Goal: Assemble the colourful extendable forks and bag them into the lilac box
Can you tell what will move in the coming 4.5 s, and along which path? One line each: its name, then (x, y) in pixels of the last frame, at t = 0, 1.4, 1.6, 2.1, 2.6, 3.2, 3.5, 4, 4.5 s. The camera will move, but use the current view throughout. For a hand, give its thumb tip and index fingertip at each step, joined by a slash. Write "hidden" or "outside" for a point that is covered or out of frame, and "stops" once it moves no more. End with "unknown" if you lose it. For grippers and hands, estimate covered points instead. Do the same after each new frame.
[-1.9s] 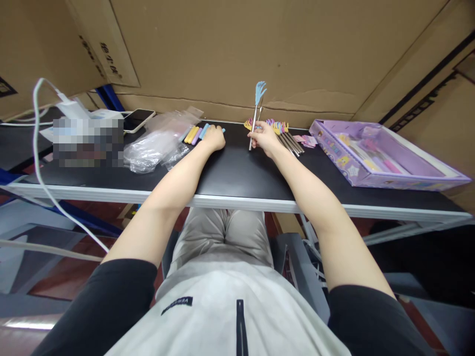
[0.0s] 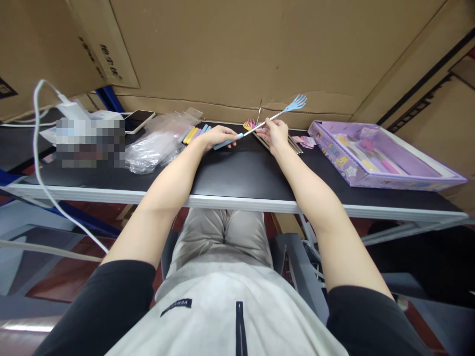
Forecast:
blue fork head on telescopic metal shaft: (273, 117) (267, 120) (266, 120) (266, 118) (265, 118) (259, 120) (254, 120) (255, 119) (258, 120)
blue handle sleeve: (228, 141) (237, 135) (237, 135) (237, 133) (237, 132) (234, 132) (226, 124) stops
left hand: (241, 140)/(238, 141) (244, 135)/(239, 137) (246, 134)/(240, 136) (250, 131)/(244, 134) (247, 132)/(241, 132) (243, 132)/(240, 134) (232, 128)/(235, 129) stops
right hand: (262, 111)/(267, 118) (246, 123)/(253, 129) (243, 124)/(251, 130) (240, 122)/(251, 127) (247, 114)/(259, 124) (237, 117)/(248, 127) (252, 110)/(258, 121) stops

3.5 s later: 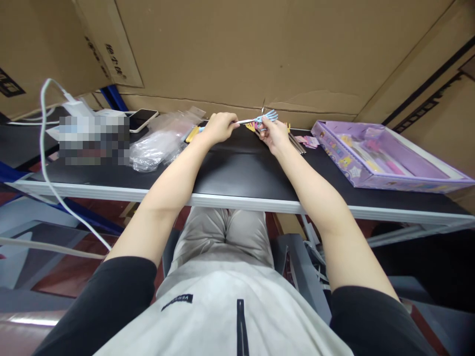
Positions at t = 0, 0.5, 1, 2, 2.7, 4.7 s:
blue fork head on telescopic metal shaft: (257, 120) (259, 118) (261, 120) (260, 109) (258, 108) (255, 120)
blue handle sleeve: (229, 124) (230, 124) (232, 125) (205, 111) (190, 109) (226, 123)
left hand: (235, 127)/(238, 128) (234, 128)/(235, 126) (238, 129)/(237, 127) (212, 112)/(213, 112) (202, 107)/(196, 113) (229, 126)/(229, 129)
right hand: (255, 109)/(262, 120) (255, 110)/(260, 120) (253, 108)/(261, 121) (293, 89)/(286, 108) (295, 101)/(300, 111) (248, 108)/(259, 123)

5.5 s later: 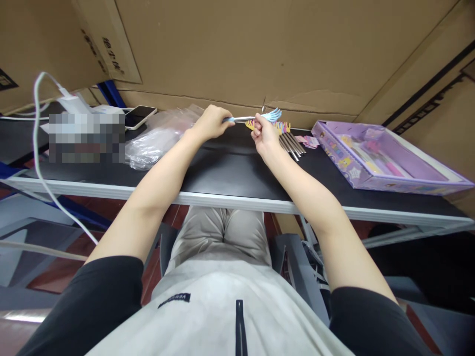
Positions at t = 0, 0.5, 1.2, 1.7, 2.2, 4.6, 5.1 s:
blue fork head on telescopic metal shaft: (257, 118) (258, 109) (257, 107) (262, 105) (255, 111) (263, 113) (264, 117)
blue handle sleeve: (227, 120) (213, 113) (174, 104) (195, 102) hidden hidden (231, 120)
left hand: (231, 123)/(233, 124) (219, 117)/(220, 122) (189, 104)/(183, 109) (202, 104)/(197, 112) unknown
right hand: (252, 108)/(260, 120) (270, 101)/(275, 114) (310, 99)/(316, 112) (294, 93)/(303, 110) (270, 92)/(277, 113) (291, 102)/(292, 115) (264, 108)/(269, 119)

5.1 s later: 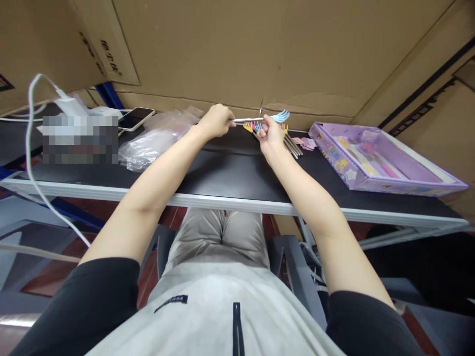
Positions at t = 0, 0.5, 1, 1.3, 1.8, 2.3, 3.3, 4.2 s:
blue fork head on telescopic metal shaft: (261, 119) (261, 119) (248, 108) (239, 118) (236, 127) (241, 133) stops
blue handle sleeve: (229, 122) (233, 125) (224, 145) (232, 147) (241, 151) (251, 150) stops
left hand: (233, 125)/(234, 126) (237, 129)/(239, 128) (238, 128)/(236, 130) (241, 131)/(235, 137) (239, 134)/(239, 141) (238, 146)/(247, 143) (193, 129)/(192, 118) (182, 112)/(180, 107)
right hand: (261, 109)/(266, 121) (255, 109)/(263, 123) (248, 114)/(255, 121) (236, 138)/(241, 137) (235, 144)/(239, 144) (245, 142)/(245, 148) stops

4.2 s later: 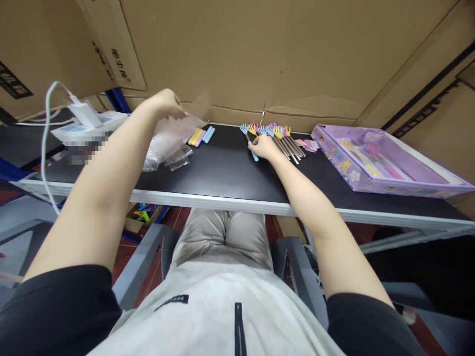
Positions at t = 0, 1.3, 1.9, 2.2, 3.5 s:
clear plastic bag: (189, 113) (227, 120) (231, 126) (233, 124) (228, 138)
pile of clear plastic bags: (165, 144) (165, 144) (165, 144) (165, 144) (154, 143)
left hand: (187, 116)/(186, 111) (215, 112)/(215, 112) (240, 142)/(240, 120) (225, 133)/(234, 116) (196, 141)/(186, 123)
right hand: (251, 146)/(250, 149) (247, 130)/(241, 130) (242, 130)/(239, 130) (243, 128)/(238, 129) (244, 140)/(241, 141)

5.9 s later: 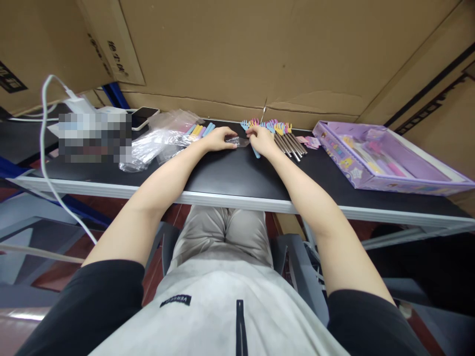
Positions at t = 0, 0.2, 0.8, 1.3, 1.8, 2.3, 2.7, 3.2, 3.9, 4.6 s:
blue fork head on telescopic metal shaft: (247, 131) (248, 132) (249, 122) (261, 140) (254, 142) (246, 143) (241, 143) (239, 144) (234, 139) (234, 137)
blue handle sleeve: (255, 151) (255, 150) (271, 131) (290, 136) (283, 137) (270, 140) (263, 143) (262, 143) stops
clear plastic bag: (229, 140) (229, 140) (230, 141) (229, 142) (229, 143) (231, 144) (231, 144) (235, 144) (234, 140) (240, 137)
left hand: (235, 148)/(237, 137) (235, 148)/(237, 137) (235, 149)/(237, 134) (235, 149)/(236, 132) (236, 150)/(238, 133) (237, 152)/(240, 134) (235, 151)/(239, 131) (228, 151)/(232, 137) (222, 147)/(222, 124) (224, 144)/(223, 133)

